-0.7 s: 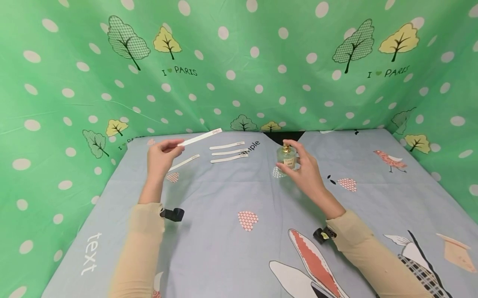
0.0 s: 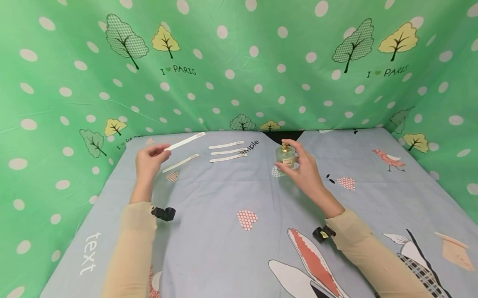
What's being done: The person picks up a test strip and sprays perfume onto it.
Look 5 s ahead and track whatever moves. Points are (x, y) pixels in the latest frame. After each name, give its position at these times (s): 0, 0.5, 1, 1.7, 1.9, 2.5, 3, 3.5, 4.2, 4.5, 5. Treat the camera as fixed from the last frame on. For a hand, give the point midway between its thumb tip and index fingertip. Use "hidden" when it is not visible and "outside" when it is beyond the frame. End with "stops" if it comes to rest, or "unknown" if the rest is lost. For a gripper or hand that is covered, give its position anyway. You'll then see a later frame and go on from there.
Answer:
white paper test strip: (185, 142) (179, 147) (179, 152) (177, 157) (176, 157) (173, 159) stops
left hand: (164, 148) (159, 155) (158, 160) (156, 165) (154, 164) (154, 160) (163, 154) (173, 151) (187, 150) (192, 150) (199, 151)

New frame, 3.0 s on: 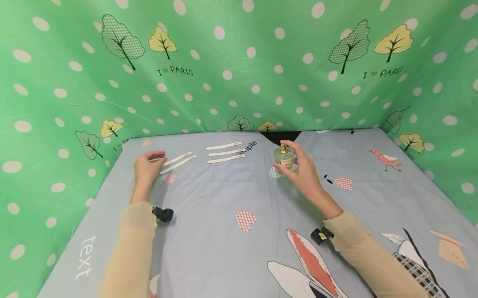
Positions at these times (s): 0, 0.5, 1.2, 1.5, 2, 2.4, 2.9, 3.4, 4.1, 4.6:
left hand: (160, 155) (170, 153) (184, 151) (190, 151) (196, 153) (200, 154) (204, 158) (206, 160) stops

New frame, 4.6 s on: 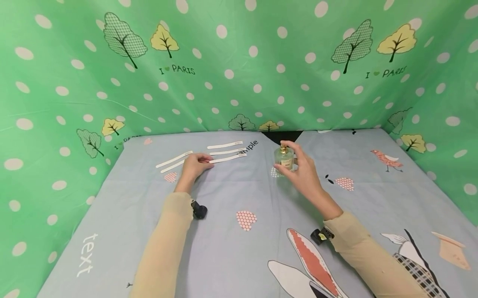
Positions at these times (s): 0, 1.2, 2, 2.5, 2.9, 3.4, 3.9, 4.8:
white paper test strip: (228, 158) (229, 156) (228, 151) (231, 150) (235, 148) (240, 147) (244, 146) (247, 144)
left hand: (209, 163) (208, 160) (207, 155) (209, 153) (212, 150) (217, 150) (221, 149) (224, 147)

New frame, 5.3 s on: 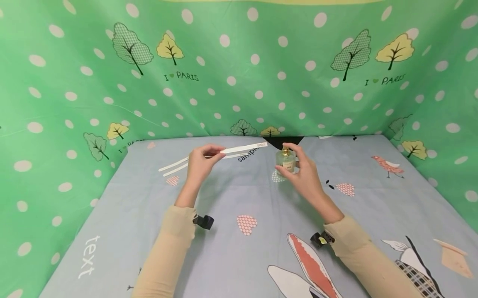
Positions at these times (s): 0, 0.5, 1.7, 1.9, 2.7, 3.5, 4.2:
white paper test strip: (244, 148) (237, 148) (222, 141) (219, 141) (209, 139) (196, 151) (190, 163)
left hand: (221, 150) (216, 150) (200, 144) (198, 144) (188, 143) (177, 156) (169, 169)

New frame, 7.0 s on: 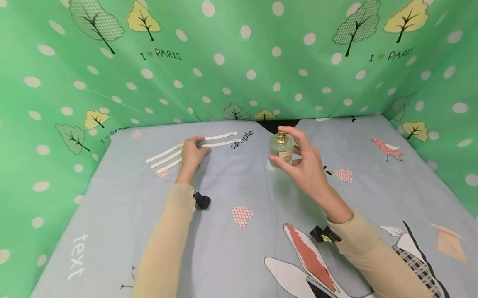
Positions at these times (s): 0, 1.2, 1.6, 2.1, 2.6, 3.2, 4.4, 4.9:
white paper test strip: (222, 143) (222, 140) (222, 140) (226, 130) (230, 128) (230, 127) (239, 133) (238, 134)
left hand: (203, 143) (203, 145) (205, 145) (206, 138) (207, 136) (205, 135) (213, 142) (212, 142)

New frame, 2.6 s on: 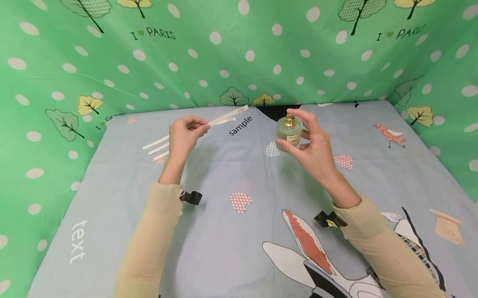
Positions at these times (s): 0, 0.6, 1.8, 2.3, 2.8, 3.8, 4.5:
glass perfume bottle: (289, 132) (286, 130) (276, 131) (274, 134) (279, 132) stops
white paper test strip: (228, 115) (228, 115) (238, 121) (237, 121) (225, 121) (198, 129) (186, 141)
left hand: (204, 123) (203, 123) (210, 130) (210, 131) (198, 131) (172, 139) (162, 151)
right hand: (282, 125) (280, 124) (267, 125) (265, 128) (271, 126) stops

